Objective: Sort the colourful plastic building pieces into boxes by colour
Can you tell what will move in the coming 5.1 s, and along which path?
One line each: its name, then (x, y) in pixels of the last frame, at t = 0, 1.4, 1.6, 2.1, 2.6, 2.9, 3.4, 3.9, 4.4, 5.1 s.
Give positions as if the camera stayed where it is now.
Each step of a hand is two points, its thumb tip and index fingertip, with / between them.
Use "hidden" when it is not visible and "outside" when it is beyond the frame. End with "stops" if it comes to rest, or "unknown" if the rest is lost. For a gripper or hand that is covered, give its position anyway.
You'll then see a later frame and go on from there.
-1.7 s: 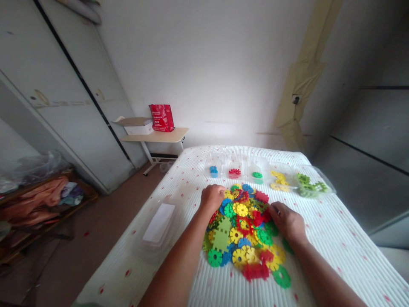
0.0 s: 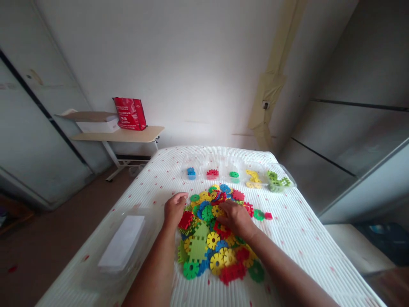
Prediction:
yellow round flower-shaped piece: (217, 211) (217, 211) (217, 211) (217, 211) (219, 211) (219, 212) (229, 204) (250, 174) stops
left hand: (186, 197)/(188, 195) (185, 197)/(188, 196) (185, 197)/(188, 195) (185, 198)/(188, 196) (184, 198)/(188, 196) (185, 198)/(188, 196) (185, 197)/(188, 195) (185, 197)/(189, 196) (185, 198)/(189, 196) (195, 208)/(208, 198)
right hand: (220, 216)/(220, 212) (225, 215)/(218, 208) (225, 211)/(221, 201) (220, 217)/(216, 209) (221, 215)/(219, 208) (219, 217)/(217, 210) (232, 206)/(230, 198) (250, 168)/(254, 165) (262, 207)/(261, 208) (264, 204)/(263, 204)

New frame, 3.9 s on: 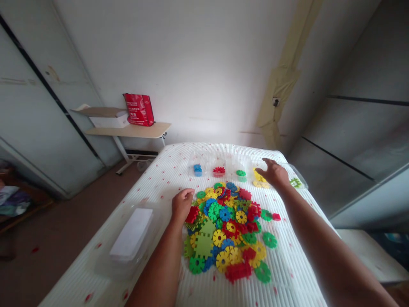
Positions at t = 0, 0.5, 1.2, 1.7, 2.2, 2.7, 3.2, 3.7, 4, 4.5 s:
left hand: (192, 193)/(195, 192) (191, 194)/(195, 192) (201, 204)/(214, 195) (209, 211)/(216, 199) (209, 210)/(212, 198) (206, 210)/(209, 200) (208, 209)/(212, 198) (208, 207)/(211, 199) (205, 209)/(209, 200) (208, 215)/(211, 206)
right hand: (259, 167)/(262, 164) (270, 207)/(268, 208) stops

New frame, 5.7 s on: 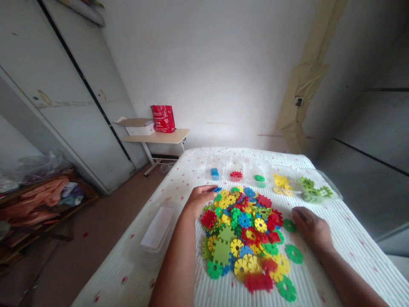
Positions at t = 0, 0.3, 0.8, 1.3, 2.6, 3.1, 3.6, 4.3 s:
blue round flower-shaped piece: (217, 189) (209, 172) (218, 173) stops
red square toothed piece: (242, 201) (242, 201) (242, 201) (242, 201) (242, 201) (243, 200) (242, 202) (241, 192)
left hand: (216, 194)/(217, 187) (209, 173)/(209, 171) (219, 163)/(217, 158) (216, 187)/(222, 179) (200, 203)/(205, 198) stops
right hand: (294, 214)/(293, 214) (294, 214)/(293, 214) (294, 214)/(292, 214) (293, 214)/(292, 213) (250, 190)/(250, 189) (243, 205)/(242, 197) (244, 209)/(243, 198) (243, 196)/(242, 190)

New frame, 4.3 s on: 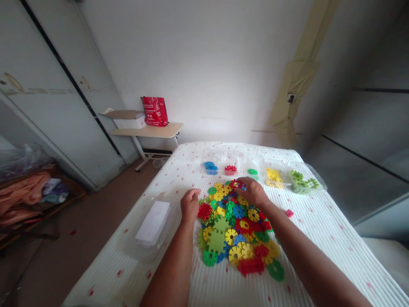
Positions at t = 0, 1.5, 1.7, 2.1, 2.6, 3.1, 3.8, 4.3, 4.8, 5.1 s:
red square toothed piece: (235, 185) (230, 187) (243, 184) (259, 190) (259, 192) (247, 173) (231, 168) stops
left hand: (195, 196)/(200, 192) (195, 196)/(200, 192) (195, 196)/(200, 192) (196, 195)/(201, 192) (196, 195)/(201, 192) (196, 195)/(201, 192) (196, 194)/(200, 192) (197, 194)/(201, 192) (217, 197)/(219, 189) (211, 196)/(210, 186)
right hand: (237, 189)/(236, 183) (232, 195)/(232, 184) (243, 192)/(244, 181) (260, 195)/(261, 184) (261, 198)/(257, 187) (248, 181)/(247, 168) (249, 159)/(249, 158) (289, 206)/(284, 206) (268, 201)/(262, 202) (278, 210)/(272, 200)

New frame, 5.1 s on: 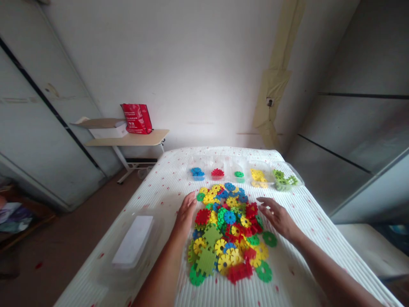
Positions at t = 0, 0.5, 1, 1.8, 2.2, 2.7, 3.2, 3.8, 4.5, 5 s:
blue round flower-shaped piece: hidden hidden hidden (241, 194) (243, 194) (242, 191) (240, 191) (240, 192) (207, 165) (198, 171)
left hand: (197, 204)/(196, 194) (222, 260)/(215, 223) (212, 203)/(213, 195) (192, 203)/(194, 202) stops
right hand: (262, 211)/(257, 201) (247, 252)/(245, 219) (253, 197)/(249, 196) (243, 197)/(242, 194) (247, 190)/(243, 189) (244, 190)/(242, 188) (240, 191)/(238, 192) (240, 193)/(238, 189) (208, 168)/(209, 166) (236, 181)/(236, 183)

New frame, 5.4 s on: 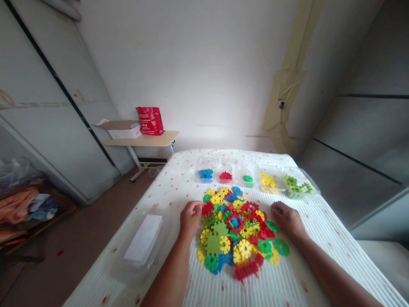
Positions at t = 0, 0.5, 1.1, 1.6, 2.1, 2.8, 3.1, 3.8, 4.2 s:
yellow round flower-shaped piece: (217, 199) (217, 199) (217, 199) (217, 199) (217, 199) (214, 201) (214, 202) (226, 194) (268, 180)
right hand: (273, 210)/(272, 213) (266, 207)/(264, 208) (225, 196)/(217, 192) (227, 202)/(225, 196) (228, 203)/(225, 197) (218, 205)/(209, 200) (217, 203)/(208, 202) (226, 199)/(224, 191) (269, 177)/(270, 169)

